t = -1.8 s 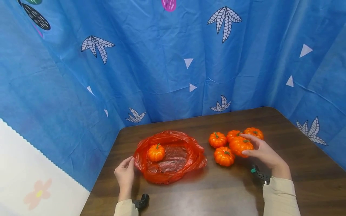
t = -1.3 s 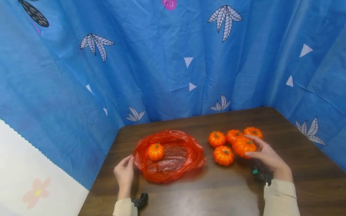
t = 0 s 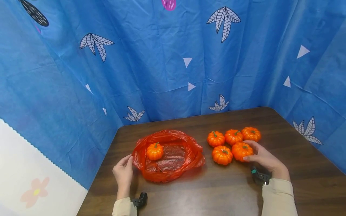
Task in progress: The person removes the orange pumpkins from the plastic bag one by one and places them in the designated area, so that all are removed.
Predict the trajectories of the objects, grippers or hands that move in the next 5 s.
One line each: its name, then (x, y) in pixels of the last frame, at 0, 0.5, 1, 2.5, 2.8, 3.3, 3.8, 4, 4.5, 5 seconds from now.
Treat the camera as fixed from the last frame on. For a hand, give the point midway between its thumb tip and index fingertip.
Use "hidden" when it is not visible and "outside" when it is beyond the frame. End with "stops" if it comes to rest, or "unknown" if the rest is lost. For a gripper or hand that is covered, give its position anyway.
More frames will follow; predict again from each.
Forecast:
right hand: (244, 150) (243, 152) (243, 153) (249, 136) (248, 132) (238, 132) (230, 132) (224, 133) (208, 136) (196, 139)

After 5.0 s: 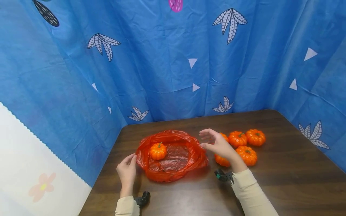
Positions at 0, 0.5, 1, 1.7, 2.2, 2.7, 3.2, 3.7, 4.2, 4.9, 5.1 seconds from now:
right hand: (200, 140) (186, 141) (175, 141) (166, 145) (164, 146) (161, 148) (160, 151) stops

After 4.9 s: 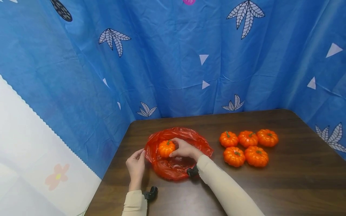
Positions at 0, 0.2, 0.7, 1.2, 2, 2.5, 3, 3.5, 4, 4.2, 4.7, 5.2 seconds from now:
small orange pumpkin: (167, 149) (167, 148) (168, 150) (168, 149) (169, 150) (172, 154) (178, 153) (185, 151) (192, 152) (197, 150) (204, 144) (212, 143)
right hand: (169, 149) (169, 148) (170, 149) (170, 148) (172, 148) (176, 152) (181, 152) (189, 150) (196, 150) (201, 149) (208, 143) (216, 141)

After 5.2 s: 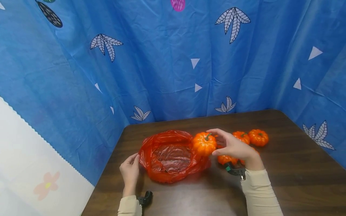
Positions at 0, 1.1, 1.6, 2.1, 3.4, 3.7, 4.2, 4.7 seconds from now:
small orange pumpkin: (204, 144) (220, 140) (226, 139) (231, 136) (249, 142) (258, 144) (266, 148) (270, 150)
right hand: (209, 143) (225, 140) (231, 139) (235, 136) (255, 141) (264, 143) (273, 147) (278, 150)

